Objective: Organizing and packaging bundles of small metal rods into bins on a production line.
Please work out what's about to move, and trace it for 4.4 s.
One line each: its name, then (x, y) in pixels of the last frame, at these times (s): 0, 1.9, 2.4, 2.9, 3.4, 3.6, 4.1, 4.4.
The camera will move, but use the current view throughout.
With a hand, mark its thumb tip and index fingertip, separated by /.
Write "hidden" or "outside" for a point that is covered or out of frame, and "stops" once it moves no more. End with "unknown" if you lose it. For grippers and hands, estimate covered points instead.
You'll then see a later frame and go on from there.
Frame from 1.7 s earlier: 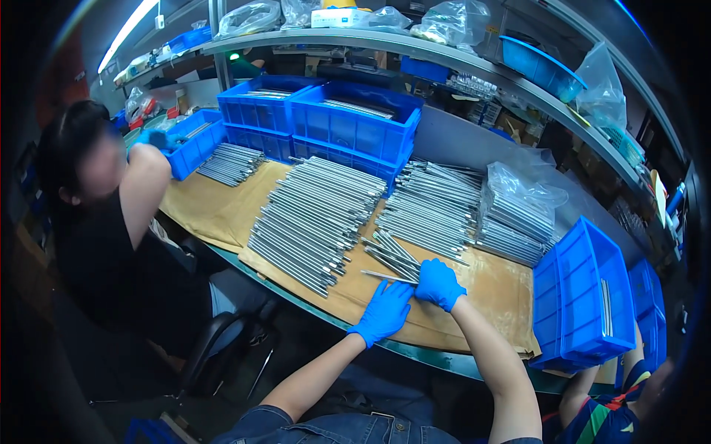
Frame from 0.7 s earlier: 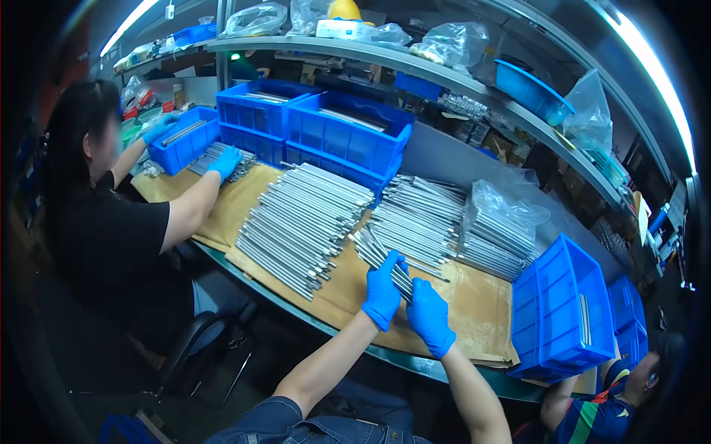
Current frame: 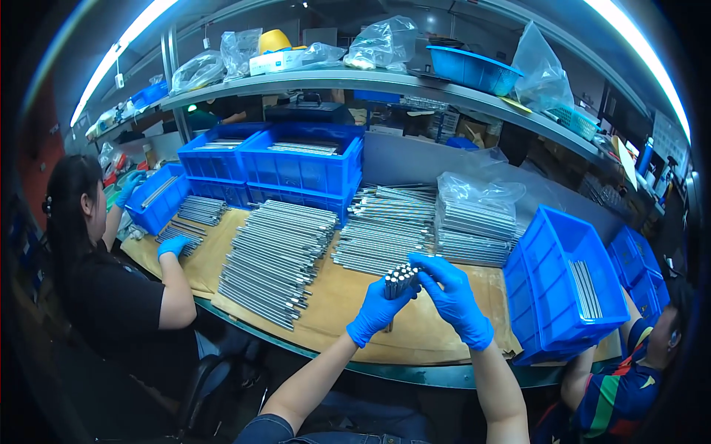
bundle of metal rods: (397, 290) (393, 285) (388, 283) (385, 285) (397, 305) (378, 299) (335, 293) (321, 292)
small bunch of metal rods: hidden hidden hidden (422, 295) (446, 243) (404, 288) (382, 270) (377, 272)
left hand: (414, 291)/(413, 281) (414, 276)/(406, 240) (412, 283)/(395, 235) (407, 283)/(401, 246) (417, 304)/(411, 277) (398, 290)/(383, 262) (336, 273)/(336, 266) (337, 279)/(332, 268)
right hand: (420, 278)/(416, 260) (402, 269)/(400, 254) (400, 271)/(399, 255) (409, 267)/(406, 267) (512, 243)/(503, 233) (465, 278)/(454, 268) (398, 282)/(403, 271) (394, 284)/(399, 272)

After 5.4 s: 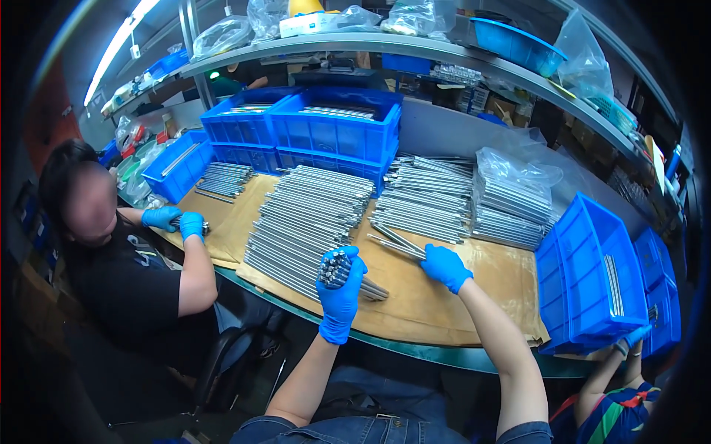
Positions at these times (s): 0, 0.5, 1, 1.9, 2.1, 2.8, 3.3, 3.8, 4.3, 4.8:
bundle of metal rods: (345, 276) (368, 261) (399, 267) (389, 260) (409, 267) (417, 278) (413, 275) (394, 266) (454, 363) (444, 364)
small bunch of metal rods: (409, 249) (399, 278) hidden hidden hidden hidden hidden hidden hidden hidden
left hand: (359, 262)/(353, 248) (385, 261)/(379, 235) (416, 280)/(418, 246) (406, 265)/(399, 237) (430, 282)/(426, 248) (428, 301)/(430, 273) (426, 299)/(431, 274) (418, 271)/(420, 264) (459, 354)/(465, 360) (451, 375)/(450, 377)
right hand: (424, 261)/(429, 257) (380, 279)/(375, 263) (393, 289)/(373, 269) (372, 299)/(372, 279) (389, 304)/(391, 284) (391, 314)/(393, 281) (391, 315)/(393, 282) (393, 316)/(393, 302) (447, 390)/(433, 386) (435, 396)/(426, 391)

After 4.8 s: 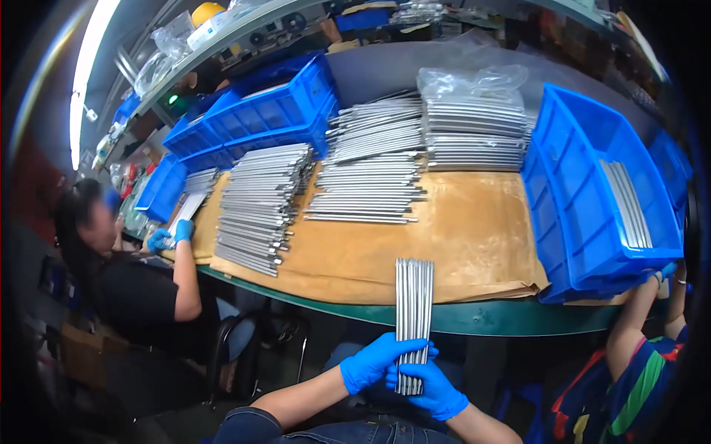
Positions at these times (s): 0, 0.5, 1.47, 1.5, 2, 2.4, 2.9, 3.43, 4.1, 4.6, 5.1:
bundle of metal rods: (413, 325) (405, 326) (399, 326) (399, 326) (401, 327) (394, 329) (398, 328) (396, 329) (391, 332) (394, 334) (397, 335)
left hand: (422, 338)/(429, 340) (399, 338)/(409, 341) (379, 340)/(397, 341) (380, 340)/(397, 341) (395, 344)/(405, 337) (382, 345)/(393, 342) (397, 341)/(403, 335) (389, 340)/(397, 341) (379, 343)/(385, 341) (380, 347)/(387, 340) (391, 352)/(400, 342)
right hand: (402, 365)/(394, 359) (400, 368)/(389, 355) (406, 368)/(400, 353) (406, 368)/(400, 353) (395, 377)/(393, 361) (404, 377)/(402, 364) (400, 378)/(399, 366) (407, 379)/(402, 364) stops

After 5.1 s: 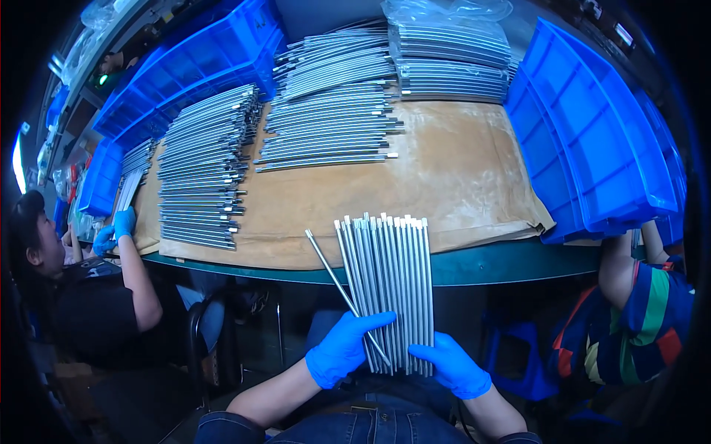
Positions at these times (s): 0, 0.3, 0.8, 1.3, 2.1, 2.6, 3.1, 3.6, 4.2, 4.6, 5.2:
left hand: (389, 318)/(395, 302) (394, 319)/(400, 303) (395, 316)/(404, 304) (394, 315)/(403, 304) (390, 319)/(396, 304) (384, 324)/(391, 308) (374, 319)/(385, 309) (391, 316)/(396, 303) (385, 315)/(392, 304) (383, 313)/(388, 303) (375, 320)/(381, 310)
right hand: (412, 349)/(400, 335) (401, 350)/(389, 337) (419, 349)/(405, 332) (416, 350)/(400, 337) (406, 348)/(393, 335) (391, 353)/(380, 333) (395, 358)/(385, 335) (398, 363)/(393, 338) (400, 360)/(393, 340) (401, 359)/(395, 338) (397, 360)/(389, 341)

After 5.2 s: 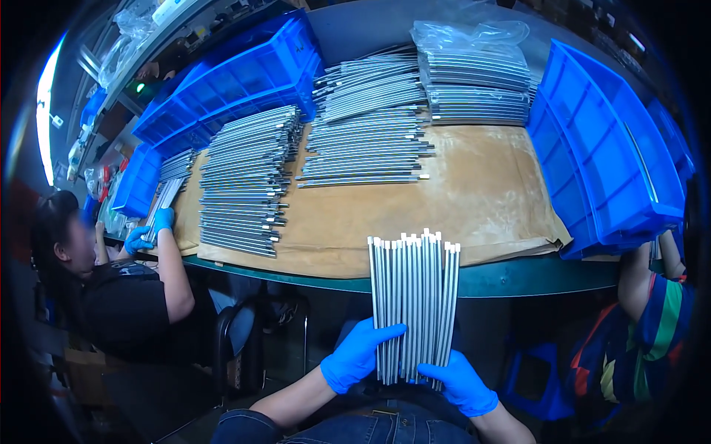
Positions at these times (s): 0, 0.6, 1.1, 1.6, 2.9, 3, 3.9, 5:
left hand: (403, 327)/(409, 319) (415, 327)/(424, 318) stops
right hand: (421, 367)/(415, 350) (424, 367)/(419, 350) (424, 365)/(418, 352) (427, 364)/(420, 351) (434, 365)/(430, 346) (432, 369)/(427, 351) (436, 365)/(429, 350) (419, 384)/(408, 381)

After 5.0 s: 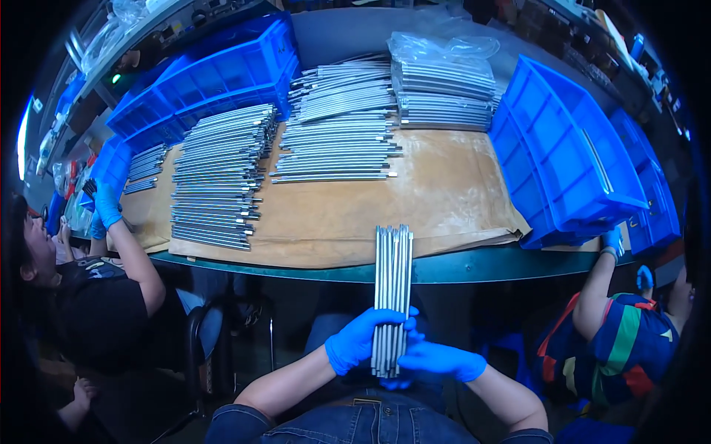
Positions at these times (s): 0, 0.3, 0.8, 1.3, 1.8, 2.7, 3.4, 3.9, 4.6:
bundle of metal rods: (391, 301) (374, 308) (364, 256) (356, 201) (370, 200) (350, 202) (383, 184) (404, 188) (378, 195)
left hand: (401, 315)/(415, 313) (380, 315)/(397, 316) (339, 227)/(392, 265) (384, 215)/(390, 168) (390, 215)/(399, 190) (380, 202)/(379, 179) (417, 172)/(419, 153) (437, 175)/(435, 158) (388, 190)/(387, 174)
right hand: (397, 370)/(384, 369) (394, 315)/(367, 298) (358, 265)/(346, 241) (352, 234)/(351, 210) (355, 240)/(354, 225) (345, 235)/(344, 218) (359, 230)/(356, 219) (381, 225)/(381, 208) (370, 230)/(371, 216)

